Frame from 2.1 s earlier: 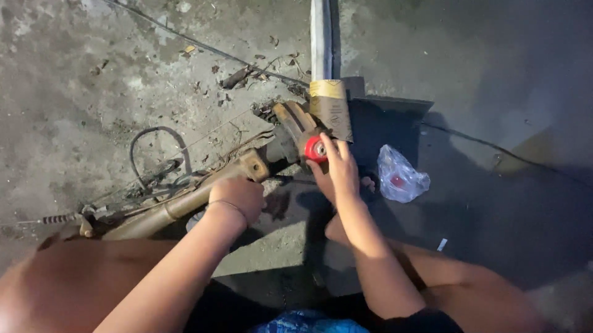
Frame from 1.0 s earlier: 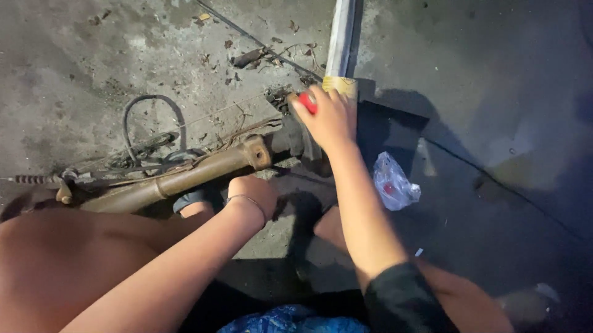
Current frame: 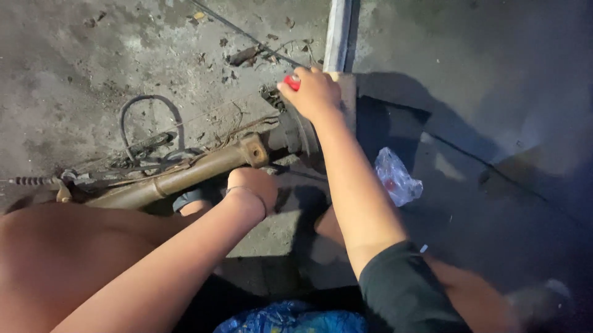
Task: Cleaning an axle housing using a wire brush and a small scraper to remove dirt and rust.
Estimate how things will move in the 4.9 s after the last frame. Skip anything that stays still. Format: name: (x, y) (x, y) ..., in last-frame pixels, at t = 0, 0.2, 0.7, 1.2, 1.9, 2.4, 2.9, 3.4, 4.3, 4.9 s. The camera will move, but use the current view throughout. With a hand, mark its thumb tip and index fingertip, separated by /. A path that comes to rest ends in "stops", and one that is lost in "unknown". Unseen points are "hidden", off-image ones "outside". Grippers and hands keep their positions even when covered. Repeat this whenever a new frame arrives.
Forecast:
red cup wire brush: (292, 84) (305, 105) (302, 114) (321, 157) (310, 122) (352, 171) (338, 168) (340, 169) (341, 166) (322, 153)
wire brush with handle: (272, 171) (273, 173) (274, 173) (276, 173) (280, 182) (294, 114) (277, 92) (322, 139) (277, 98) (265, 127)
left hand: (264, 194)/(258, 198) (264, 190)/(259, 195) (257, 196)/(254, 202) (264, 190)/(260, 196) (259, 179)/(255, 187) (266, 132)/(266, 139) (258, 117)/(254, 118) (284, 136)/(280, 142) (264, 116)/(255, 120) (246, 127)/(240, 134)
right hand: (281, 87)/(294, 76) (293, 111)/(309, 91) (288, 120)/(306, 100) (308, 162)/(328, 144) (296, 122)/(312, 103) (345, 170)/(361, 168) (331, 171)/(350, 165) (333, 170)/(351, 164) (334, 168)/(351, 163) (309, 154)/(331, 138)

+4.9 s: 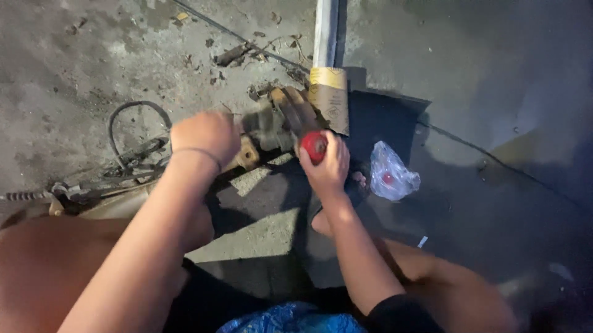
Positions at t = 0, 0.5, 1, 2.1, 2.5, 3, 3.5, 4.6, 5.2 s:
red cup wire brush: (314, 146) (288, 88) (296, 104) (283, 81) (315, 148) (292, 95) (285, 86) (322, 172) (322, 173)
wire brush with handle: (252, 123) (259, 140) (257, 144) (264, 145) (261, 146) (264, 145) (263, 144) (308, 129) (273, 96)
left hand: (232, 124)/(227, 131) (239, 143)/(230, 151) (234, 150)/(231, 158) (241, 150)/(238, 158) (237, 151)/(234, 156) (239, 151)/(238, 153) (241, 146)/(235, 151) (276, 124)/(271, 131) (259, 120)/(255, 120)
right hand: (300, 148)/(322, 131) (276, 91)/(293, 82) (279, 110)/(302, 92) (270, 87)/(287, 74) (305, 149)/(324, 133) (277, 99)/(301, 83) (271, 88)/(289, 74) (313, 178)/(330, 166) (313, 177)/(329, 167)

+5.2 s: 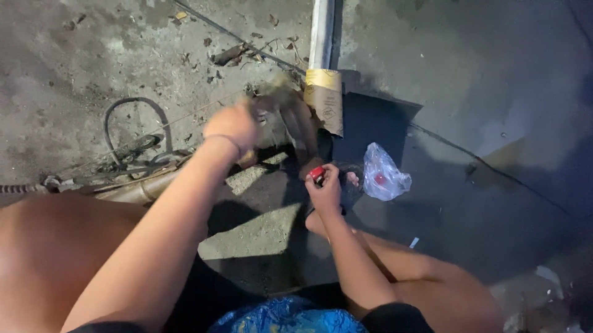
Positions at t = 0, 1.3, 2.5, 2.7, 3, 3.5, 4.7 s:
red cup wire brush: (316, 174) (305, 119) (289, 101) (313, 158) (283, 93) (312, 159) (276, 86)
wire brush with handle: (270, 96) (251, 156) (259, 151) (257, 147) (260, 157) (259, 152) (286, 154)
left hand: (255, 119)/(251, 120) (232, 157)/(228, 154) (239, 154)/(234, 156) (237, 153)/(232, 155) (241, 154)/(234, 156) (240, 157)/(234, 161) (272, 150)/(262, 151)
right hand: (308, 178)/(323, 168) (293, 122)/(310, 104) (275, 104)/(296, 89) (301, 161)/(321, 145) (269, 95)/(289, 81) (303, 161)/(321, 146) (265, 91)/(283, 85)

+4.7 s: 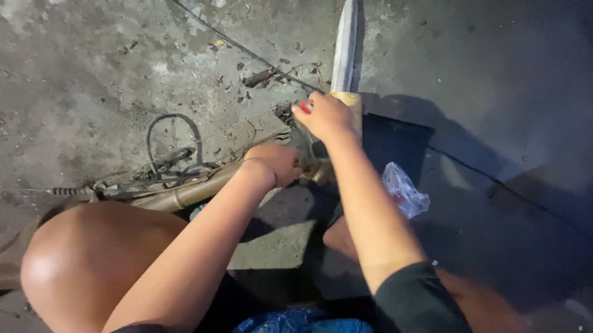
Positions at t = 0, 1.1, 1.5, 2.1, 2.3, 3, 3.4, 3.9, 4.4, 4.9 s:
red cup wire brush: (305, 107) (337, 191) (336, 190) (337, 188) (338, 190) (342, 187) (328, 152) (323, 125) (317, 115) (338, 166)
wire brush with handle: (312, 170) (284, 101) (297, 121) (305, 137) (321, 165) (313, 156) (282, 168) (290, 175) (292, 179) (295, 175)
left hand: (300, 166)/(289, 166) (277, 132)/(270, 133) (278, 134)/(273, 137) (286, 154)/(280, 155) (300, 160)/(292, 161) (283, 159)/(282, 156) (270, 171)/(263, 169) (275, 176)/(271, 177) stops
right hand: (295, 111)/(311, 106) (335, 191)/(343, 186) (334, 192)/(343, 186) (334, 191)/(342, 185) (336, 190)/(343, 185) (342, 189)/(350, 182) (317, 153)/(336, 137) (309, 125)/(329, 111) (305, 117)/(323, 104) (328, 166)/(345, 154)

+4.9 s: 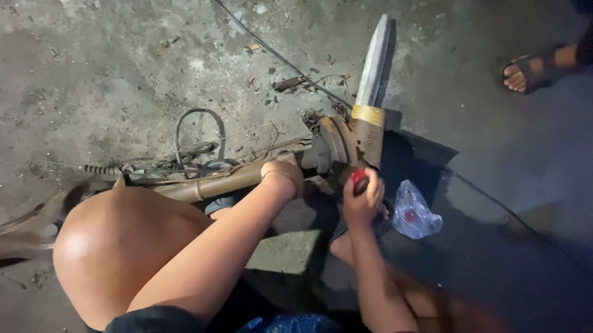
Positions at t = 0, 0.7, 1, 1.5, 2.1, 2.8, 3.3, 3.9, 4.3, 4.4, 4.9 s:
red cup wire brush: (358, 179) (336, 115) (353, 184) (334, 117) (335, 127) (362, 200) (348, 208) stops
wire brush with handle: (313, 183) (313, 179) (312, 183) (315, 181) (315, 186) (337, 178) (314, 121) (355, 165) (349, 142) (345, 157) (335, 144)
left hand: (296, 183)/(290, 183) (294, 179)/(288, 180) (296, 183)/(291, 183) (297, 181)/(293, 182) (299, 188)/(293, 185) (320, 180)/(306, 177) (304, 139)/(290, 144) (339, 164)/(326, 165) (323, 156)/(320, 150) (330, 164)/(321, 159) (315, 157)/(310, 158)
right hand: (348, 178)/(365, 168) (322, 113)/(339, 109) (344, 184)/(361, 172) (323, 116)/(341, 110) (325, 128)/(342, 120) (357, 200)/(371, 198) (351, 207)/(359, 209) stops

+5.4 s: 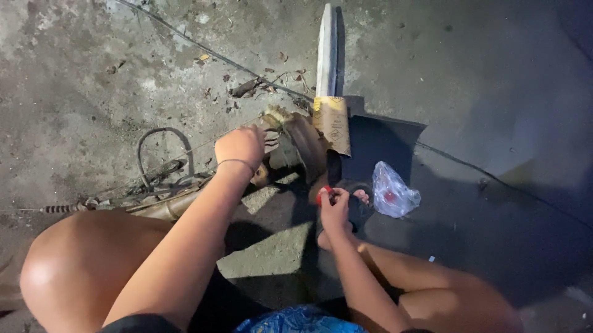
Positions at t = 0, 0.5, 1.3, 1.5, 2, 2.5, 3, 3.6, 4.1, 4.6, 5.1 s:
red cup wire brush: (323, 194) (323, 192) (324, 191) (323, 192) (324, 191) (330, 172) (291, 106) (318, 139) (300, 111) (299, 106) (321, 138)
wire brush with handle: (272, 119) (272, 111) (295, 121) (277, 115) (268, 108) (263, 105) (279, 202) (279, 196) (280, 185) (284, 192) (282, 191)
left hand: (261, 139)/(257, 146) (267, 132)/(268, 141) (284, 129)/(277, 135) (269, 127)/(263, 135) (265, 127)/(258, 134) (239, 128)/(234, 134) (258, 205)/(254, 212) (261, 202)/(258, 207) (262, 193)/(259, 201) (267, 198)/(265, 205) (264, 197)/(263, 206)
right hand: (324, 191)/(334, 192) (324, 190)/(334, 192) (321, 188)/(331, 190) (322, 189)/(331, 190) (326, 187)/(335, 188) (322, 174)/(338, 164) (287, 108)/(295, 101) (310, 145)/(320, 123) (291, 118)/(301, 104) (291, 113)/(303, 101) (311, 146)/(322, 125)

